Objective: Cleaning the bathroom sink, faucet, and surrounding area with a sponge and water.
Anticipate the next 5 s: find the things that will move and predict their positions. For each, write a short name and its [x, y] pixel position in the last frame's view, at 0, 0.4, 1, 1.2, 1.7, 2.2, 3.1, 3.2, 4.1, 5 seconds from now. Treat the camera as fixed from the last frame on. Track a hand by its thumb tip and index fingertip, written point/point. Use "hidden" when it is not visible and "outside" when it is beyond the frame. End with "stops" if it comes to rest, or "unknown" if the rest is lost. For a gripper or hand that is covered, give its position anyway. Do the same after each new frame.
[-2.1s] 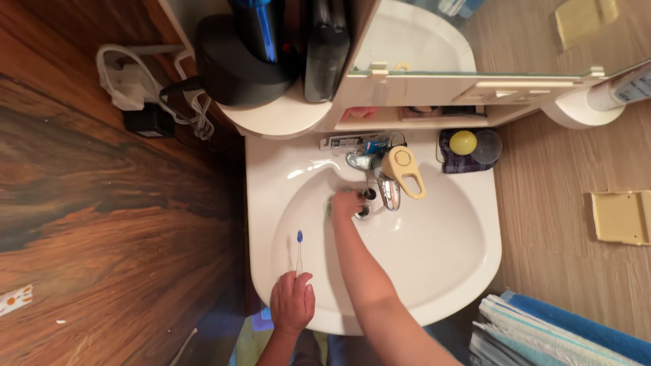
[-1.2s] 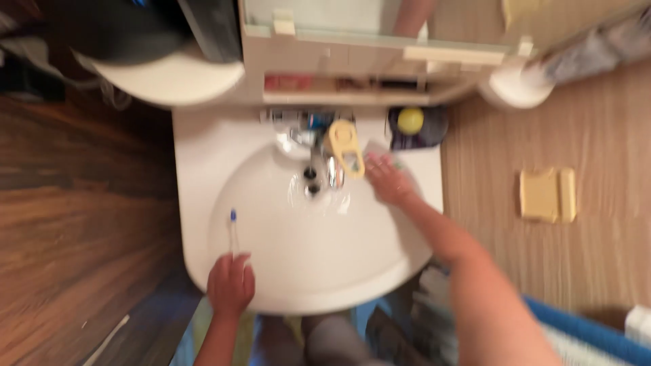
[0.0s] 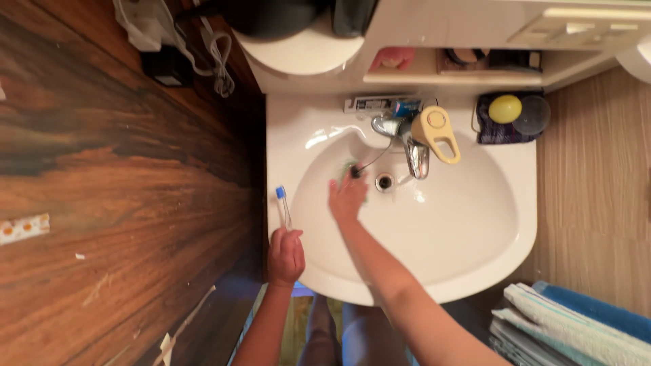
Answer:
green sponge: [350, 171] [295, 200] [398, 220] [384, 211] [349, 188] [382, 200] [449, 224] [412, 237] [342, 159] [377, 171]
clear toothbrush with blue bristles: [286, 210] [278, 210] [285, 209] [291, 208] [291, 211] [288, 211] [292, 202] [292, 200] [297, 205] [301, 206]
black drain plug on a chain: [355, 171] [370, 170] [370, 170] [370, 170] [370, 170] [370, 170] [370, 170] [370, 170] hidden [376, 171]
right hand: [334, 181]/[355, 167] [291, 217]/[297, 190] [394, 229]/[391, 219] [402, 185]/[408, 181] [359, 207]/[354, 184] [402, 204]/[395, 195] [432, 250]/[444, 222] [398, 262]/[407, 236] [362, 154]/[376, 154] [384, 171]/[390, 159]

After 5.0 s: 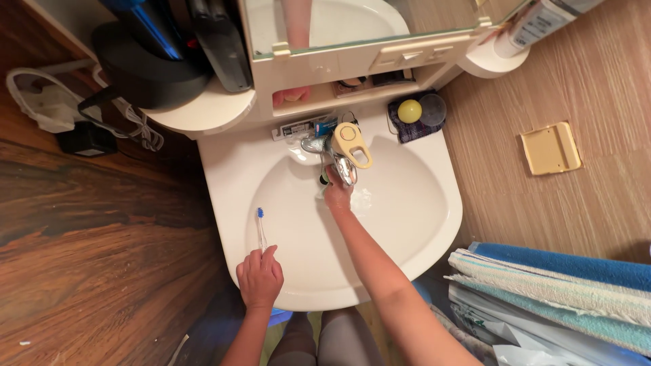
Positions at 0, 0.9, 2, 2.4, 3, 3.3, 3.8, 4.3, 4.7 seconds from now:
green sponge: [325, 179] [329, 173] [330, 172] [318, 172] [358, 191] [368, 171] [385, 140] [395, 222] [361, 221]
black drain plug on a chain: [323, 180] [311, 183] [300, 180] [296, 179] [320, 179] stops
right hand: [333, 177]/[334, 165] [352, 162]/[346, 150] [335, 163]/[333, 158] [334, 159]/[339, 154] [370, 155]/[357, 156] [389, 162]/[377, 148] [397, 161]/[384, 149] [393, 243]/[387, 223] [365, 238]/[354, 219]

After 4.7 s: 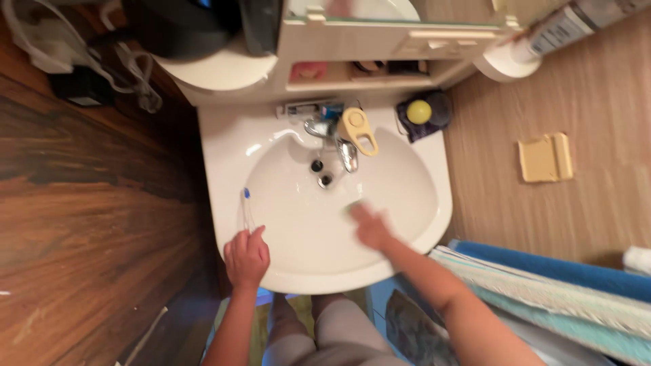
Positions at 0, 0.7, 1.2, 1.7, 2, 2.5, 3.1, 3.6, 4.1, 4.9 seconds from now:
green sponge: [353, 210] [285, 166] [262, 168] [232, 171] [208, 173] [195, 201] [378, 270] [463, 214] [438, 172] [361, 155]
clear toothbrush with blue bristles: [247, 211] [232, 217] [201, 245] [186, 283] [198, 277] [204, 269] [267, 259] [338, 243] [292, 228] [272, 219]
black drain plug on a chain: [316, 166] [290, 159] [312, 163] stops
left hand: [259, 237]/[262, 224] [257, 238]/[253, 229] [228, 270]/[222, 259] [212, 308]/[207, 297] [217, 303]/[213, 292] [222, 299]/[219, 288] [272, 289]/[273, 278] [329, 271]/[334, 260] [289, 257]/[294, 245] [277, 250]/[281, 235]
right hand: [355, 228]/[347, 208] [273, 173]/[285, 167] [333, 232]/[333, 225] [237, 268]/[239, 236] [213, 188]/[212, 159] [206, 233]/[210, 231] [358, 288]/[359, 268] [424, 227]/[453, 212] [414, 197]/[418, 172] [336, 178]/[338, 160]

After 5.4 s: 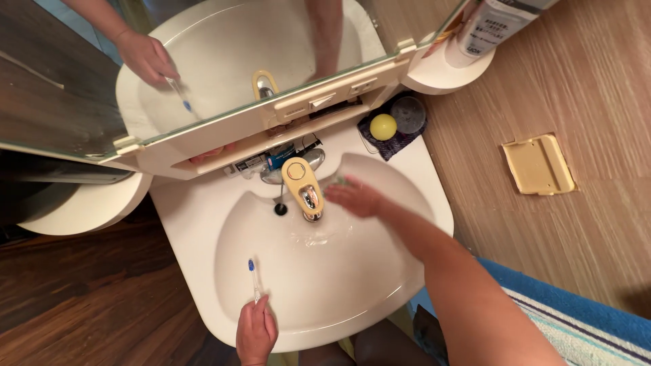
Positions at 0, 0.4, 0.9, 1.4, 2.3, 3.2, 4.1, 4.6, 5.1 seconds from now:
green sponge: [338, 184] [397, 217] [328, 214] [296, 262] [308, 275] stops
clear toothbrush with blue bristles: [255, 283] [250, 281] [254, 283] [251, 281] [323, 200] [327, 190] [334, 196] [332, 192] [336, 189]
left hand: [267, 310]/[266, 294] [262, 304]/[261, 291] [263, 309]/[263, 298] [267, 304]/[264, 292] [269, 300]/[264, 289] [270, 299]/[264, 293] [270, 301]/[264, 295] [270, 303]/[265, 298] [274, 299]/[269, 294]
right hand: [348, 210]/[328, 196] [389, 241]/[380, 218] [303, 232]/[306, 211] [295, 270]/[295, 247] [318, 195]/[319, 187] [323, 166]/[323, 168] [331, 193]/[332, 195] [334, 183]/[331, 183] [334, 190]/[340, 193]

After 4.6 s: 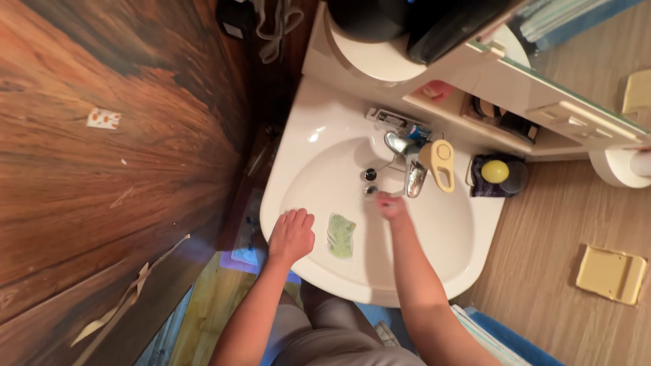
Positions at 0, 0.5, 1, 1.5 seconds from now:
right hand: [382, 192]/[381, 189] [376, 196]/[377, 201] [388, 187]/[393, 183] [388, 199]/[389, 202]

